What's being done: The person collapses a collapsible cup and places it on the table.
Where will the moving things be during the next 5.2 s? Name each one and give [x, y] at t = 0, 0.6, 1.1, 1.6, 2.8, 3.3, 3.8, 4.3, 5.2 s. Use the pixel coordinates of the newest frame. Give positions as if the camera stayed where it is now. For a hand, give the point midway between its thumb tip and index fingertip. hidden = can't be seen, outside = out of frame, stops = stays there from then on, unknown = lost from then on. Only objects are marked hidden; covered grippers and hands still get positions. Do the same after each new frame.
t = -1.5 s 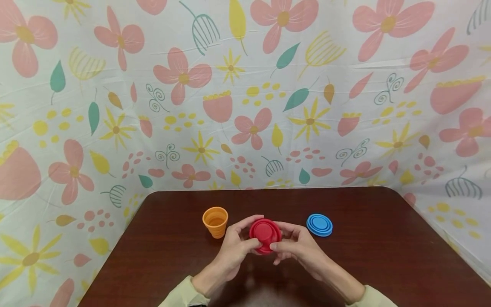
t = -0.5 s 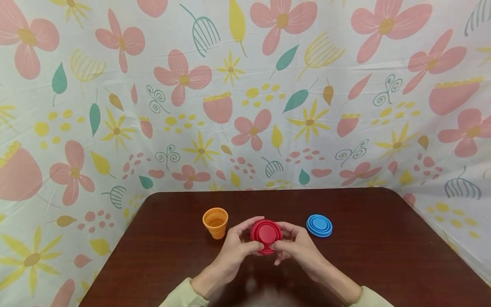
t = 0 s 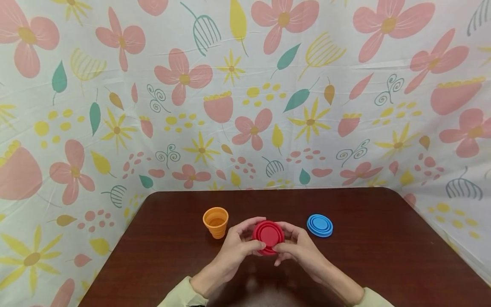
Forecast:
red collapsible cup: [269, 237] [266, 237] [267, 238] [269, 235] [273, 222] stops
left hand: [275, 231] [272, 230] [271, 232] [273, 234] [271, 234] [270, 234] [270, 233] [270, 235] [263, 258]
right hand: [277, 236] [275, 237] [276, 239] [278, 236] [282, 223] [282, 225] [284, 228] [284, 228] [282, 257]

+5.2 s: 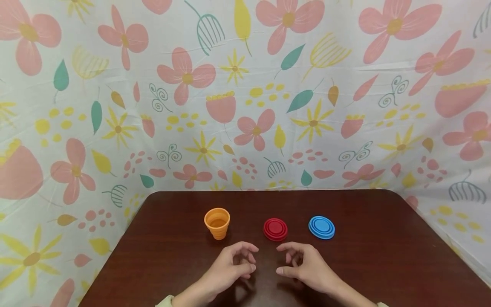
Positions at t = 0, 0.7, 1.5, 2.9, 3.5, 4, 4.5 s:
orange collapsible cup: [217, 223] [217, 223] [217, 223] [217, 223] [232, 229] [248, 238] [254, 243]
left hand: [266, 260] [240, 252] [210, 223] [218, 221] [234, 228] [249, 236] [256, 238]
right hand: [285, 259] [272, 249] [247, 231] [231, 220] [246, 227] [263, 235] [271, 238]

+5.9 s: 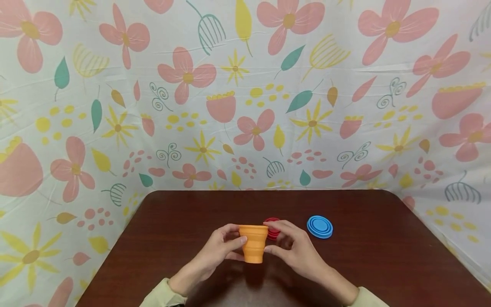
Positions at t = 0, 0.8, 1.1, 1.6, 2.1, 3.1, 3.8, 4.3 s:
orange collapsible cup: [253, 243] [256, 237] [257, 236] [259, 236] [259, 237] [258, 243] [257, 252] [259, 253]
left hand: [255, 233] [255, 230] [255, 227] [259, 231] [259, 232] [259, 233] [260, 241] [262, 243]

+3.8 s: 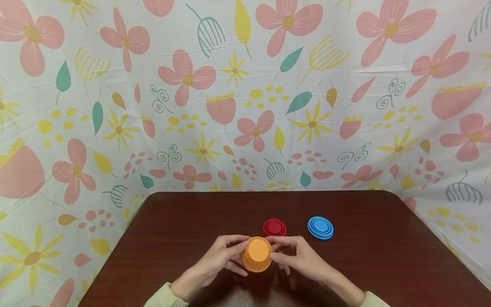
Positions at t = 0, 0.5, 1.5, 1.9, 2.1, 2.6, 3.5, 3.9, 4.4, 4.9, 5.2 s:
orange collapsible cup: [257, 253] [259, 254] [260, 256] [261, 255] [260, 255] [260, 254] [259, 247] [259, 245] [258, 244] [258, 241] [258, 239]

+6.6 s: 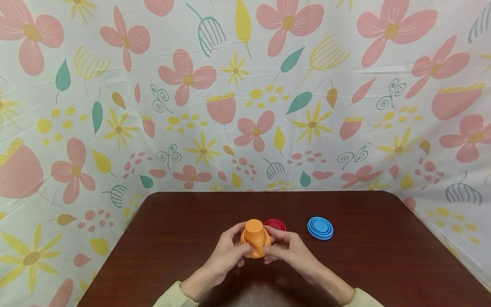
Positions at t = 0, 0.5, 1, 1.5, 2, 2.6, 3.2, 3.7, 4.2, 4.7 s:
orange collapsible cup: [255, 238] [257, 237] [257, 237] [257, 240] [259, 243] [260, 246] [259, 248] stops

